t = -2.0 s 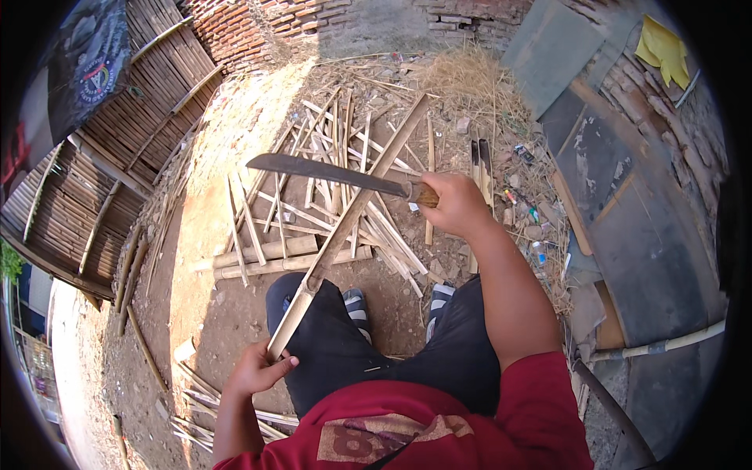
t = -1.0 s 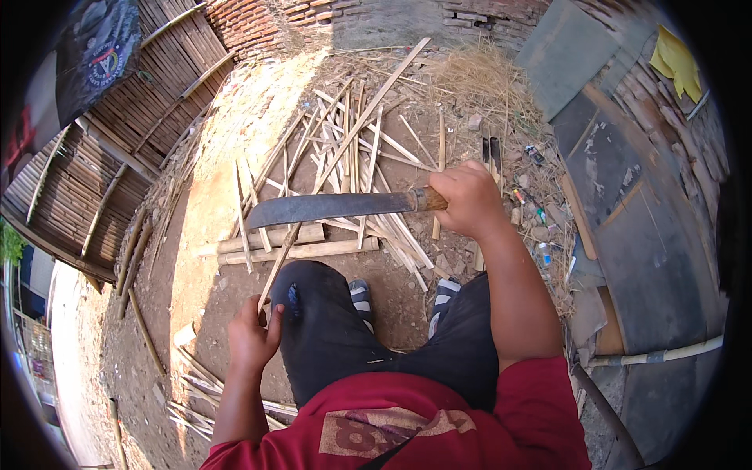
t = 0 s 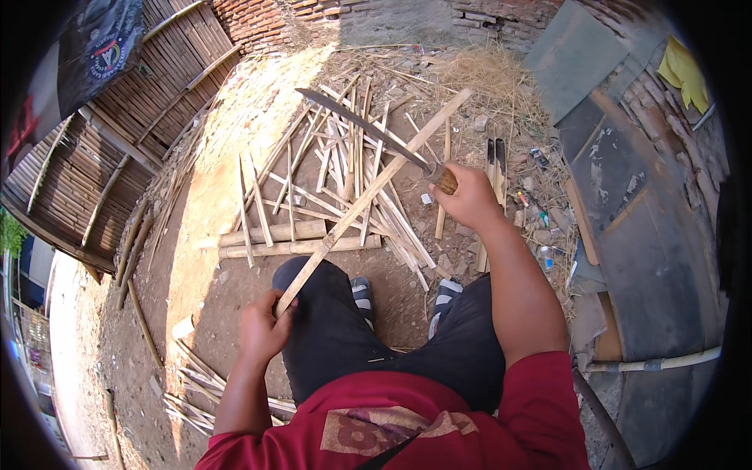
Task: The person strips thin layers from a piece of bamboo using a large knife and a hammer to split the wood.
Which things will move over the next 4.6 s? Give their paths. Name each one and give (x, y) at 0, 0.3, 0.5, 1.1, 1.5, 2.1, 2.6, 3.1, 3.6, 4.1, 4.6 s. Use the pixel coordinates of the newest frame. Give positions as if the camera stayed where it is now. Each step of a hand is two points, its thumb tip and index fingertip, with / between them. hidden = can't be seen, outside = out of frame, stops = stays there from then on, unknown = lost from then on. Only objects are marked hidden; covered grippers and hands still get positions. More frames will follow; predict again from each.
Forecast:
machete with wooden handle: (378, 134) (385, 130) (399, 134) (459, 104) (493, 104) (522, 113) (435, 164) (430, 201) (430, 205) (411, 170) (421, 125)
long split bamboo strip: (370, 194) (360, 184) (314, 181) (195, 362) hidden hidden hidden hidden hidden hidden hidden
long split bamboo strip: (447, 159) (447, 159) (447, 159) (447, 159) (447, 159) (447, 159) (447, 159) (447, 159) (395, 134) (356, 107) (376, 152)
left hand: (293, 302)/(285, 298) (299, 304)/(291, 307) (273, 306)/(267, 311) (231, 396)/(222, 402) (235, 355)/(223, 352) (326, 166)/(325, 158) (333, 184)/(327, 176) (311, 178)/(311, 175) (312, 180)/(314, 177) (319, 182)/(319, 182) (367, 180)/(378, 204)
right hand: (436, 191)/(438, 175) (445, 185)/(448, 171) (457, 181)/(462, 169) (472, 172)/(481, 170) (483, 159)/(494, 163) (507, 168)/(514, 175) (432, 195)/(440, 202) (430, 235)/(441, 238) (429, 237)/(443, 240) (419, 205)/(423, 208) (406, 178)/(407, 174)

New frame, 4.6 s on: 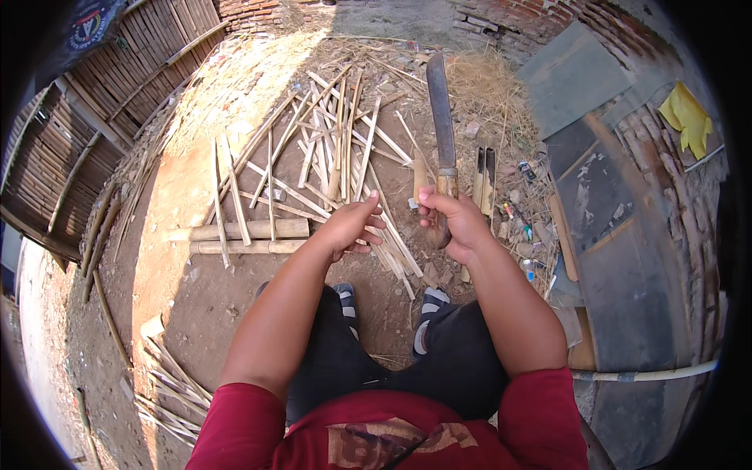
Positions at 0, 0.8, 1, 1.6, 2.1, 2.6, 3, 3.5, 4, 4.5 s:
machete with wooden handle: (445, 141) (460, 118) (384, 142) (440, 140) (460, 123) (378, 181) (404, 159) (390, 167) (380, 197) (391, 201)
long split bamboo strip: (419, 176) (372, 49) (456, 73) (459, 123) (440, 129) (395, 181) (396, 174) (392, 177) (377, 199) (370, 217)
left hand: (376, 192)/(380, 216) (343, 171)/(328, 160) (342, 199)/(329, 195) (334, 217)/(321, 219) (297, 235)/(285, 239) (269, 321)/(260, 329) (265, 318)/(259, 322) (252, 325)/(247, 328) (233, 337)/(228, 343) (220, 345)/(215, 349)
right hand: (423, 196)/(423, 191) (477, 206)/(491, 188) (444, 208)/(458, 185) (482, 201)/(494, 186) (485, 193)/(497, 182) (449, 224)/(459, 212) (460, 215)/(467, 200) (458, 217)/(467, 202) (461, 220)/(472, 206) (460, 222)/(470, 209)

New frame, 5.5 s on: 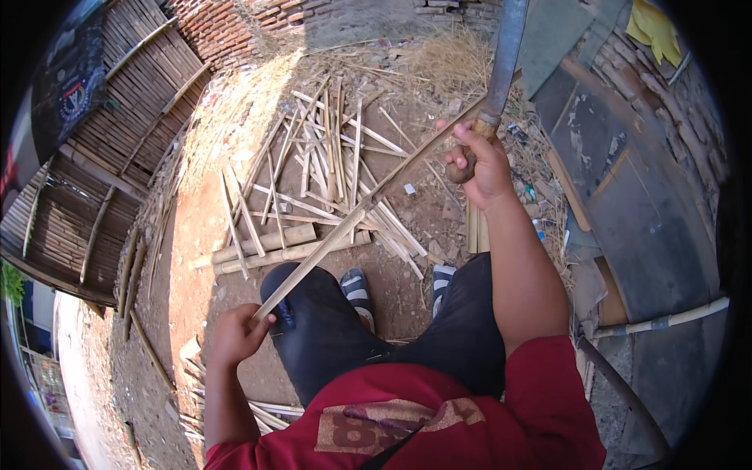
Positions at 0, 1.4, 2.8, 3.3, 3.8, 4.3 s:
machete with wooden handle: (502, 76) (362, 127) (331, 189) (320, 231) (335, 205) (373, 148)
long split bamboo strip: (374, 197) (359, 163) (362, 172) (356, 168) (347, 208) (340, 226)
left hand: (272, 322)/(259, 318) (315, 320)/(288, 323) (308, 337)/(282, 336) (308, 340)/(282, 337) (276, 356)/(252, 360) (272, 374)/(258, 373)
right hand: (459, 128)/(462, 131) (418, 173)/(429, 164) (412, 198)/(415, 185) (392, 217)/(391, 199) (409, 200)/(416, 183) (431, 183)/(437, 174)

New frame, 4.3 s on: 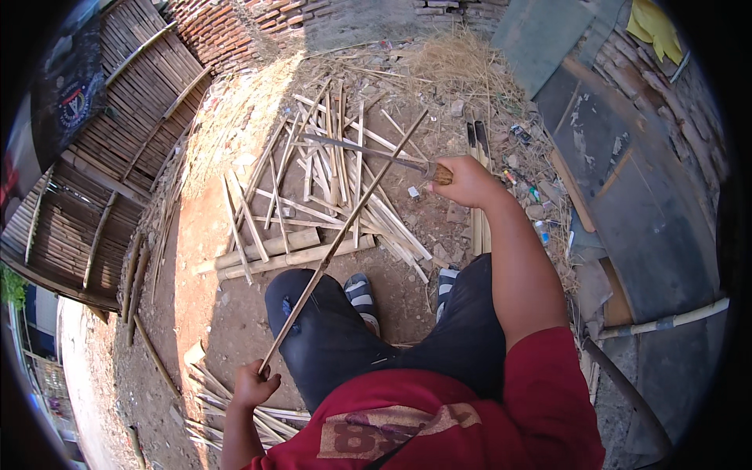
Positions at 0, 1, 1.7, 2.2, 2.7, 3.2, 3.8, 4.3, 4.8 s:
machete with wooden handle: (376, 153) (347, 150) (347, 160) (334, 175) (388, 101) (492, 99) (480, 112) (431, 92) (410, 100)
long split bamboo strip: (343, 231) (358, 157) (371, 150) (365, 143) (387, 161) (393, 150) (389, 146) (373, 150) (396, 148)
left hand: (277, 380)/(263, 379) (350, 313)/(320, 303) (320, 272)/(319, 297) (310, 255)/(321, 291) (334, 226)/(348, 266) (262, 267)/(295, 210) (296, 162)/(297, 171) (346, 117)/(334, 128) (385, 109)/(369, 118)
right hand: (435, 187)/(441, 178) (420, 186)/(431, 176) (425, 189)/(431, 175) (415, 194)/(420, 180) (390, 171)/(401, 174) (440, 134)/(451, 137) (437, 139)/(442, 143) (446, 145)/(454, 152) (448, 165)/(456, 162)

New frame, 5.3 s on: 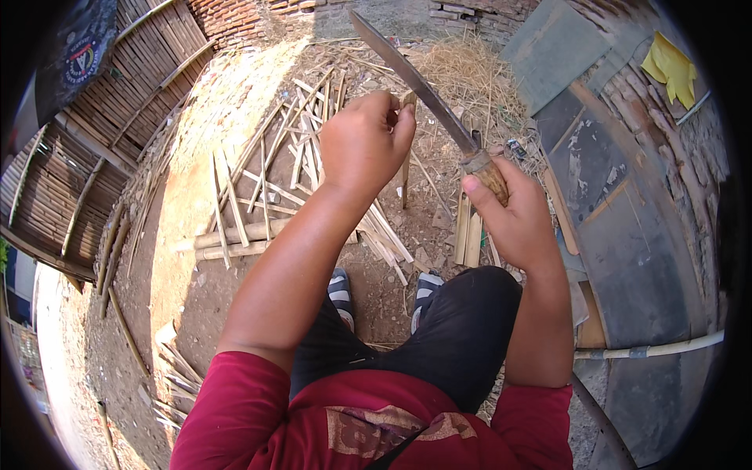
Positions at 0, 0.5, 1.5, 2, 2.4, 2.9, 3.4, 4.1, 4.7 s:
machete with wooden handle: (435, 103) (448, 125) (412, 118) (333, 114) (312, 122) (331, 125) (337, 118) (337, 112) (341, 107)
long split bamboo strip: (407, 159) (410, 144) (400, 116) (410, 158) (401, 157) (390, 166) (382, 161) (377, 127) (376, 138)
hammer with dark handle: hidden hidden hidden (495, 368) (495, 368) (505, 357) (537, 129) (455, 121) (511, 82)
left hand: (411, 110)/(392, 113) outside (442, 167)/(409, 185) (317, 152)/(324, 159) (281, 163)/(295, 172) (300, 176)/(294, 200) (303, 166)/(298, 184) (310, 160)/(307, 180) (324, 141)/(303, 177)
right hand: (465, 180)/(473, 176) (472, 190)/(484, 184) (414, 199)/(473, 128) (543, 281)/(555, 275) (483, 381)/(498, 379) (499, 372)/(504, 375) (462, 174)/(487, 177) (379, 135)/(401, 144) (466, 115)/(467, 129)

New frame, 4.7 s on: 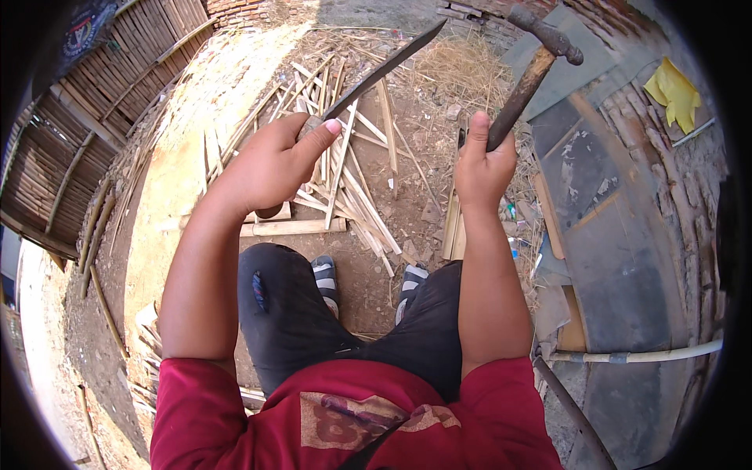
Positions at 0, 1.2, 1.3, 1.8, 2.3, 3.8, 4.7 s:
machete with wooden handle: (356, 92) (354, 77) (348, 76) (353, 76) (363, 77) (373, 85) (363, 81)
hammer with dark handle: (525, 88) (520, 56) (500, 65) (531, 50) (537, 46) (460, 100) (521, 72)
left hand: (336, 124)/(309, 159) (333, 98)/(299, 121) (332, 96)/(297, 115) (333, 89)/(301, 121) (343, 90)/(304, 121) (350, 102)/(335, 139) (341, 96)/(320, 134)
right hand: (477, 114)/(474, 127) (528, 108)/(540, 107) (522, 108)/(541, 107) (539, 95)/(554, 95) (544, 87)/(559, 91) (400, 117)/(417, 117) (510, 104)/(500, 119)

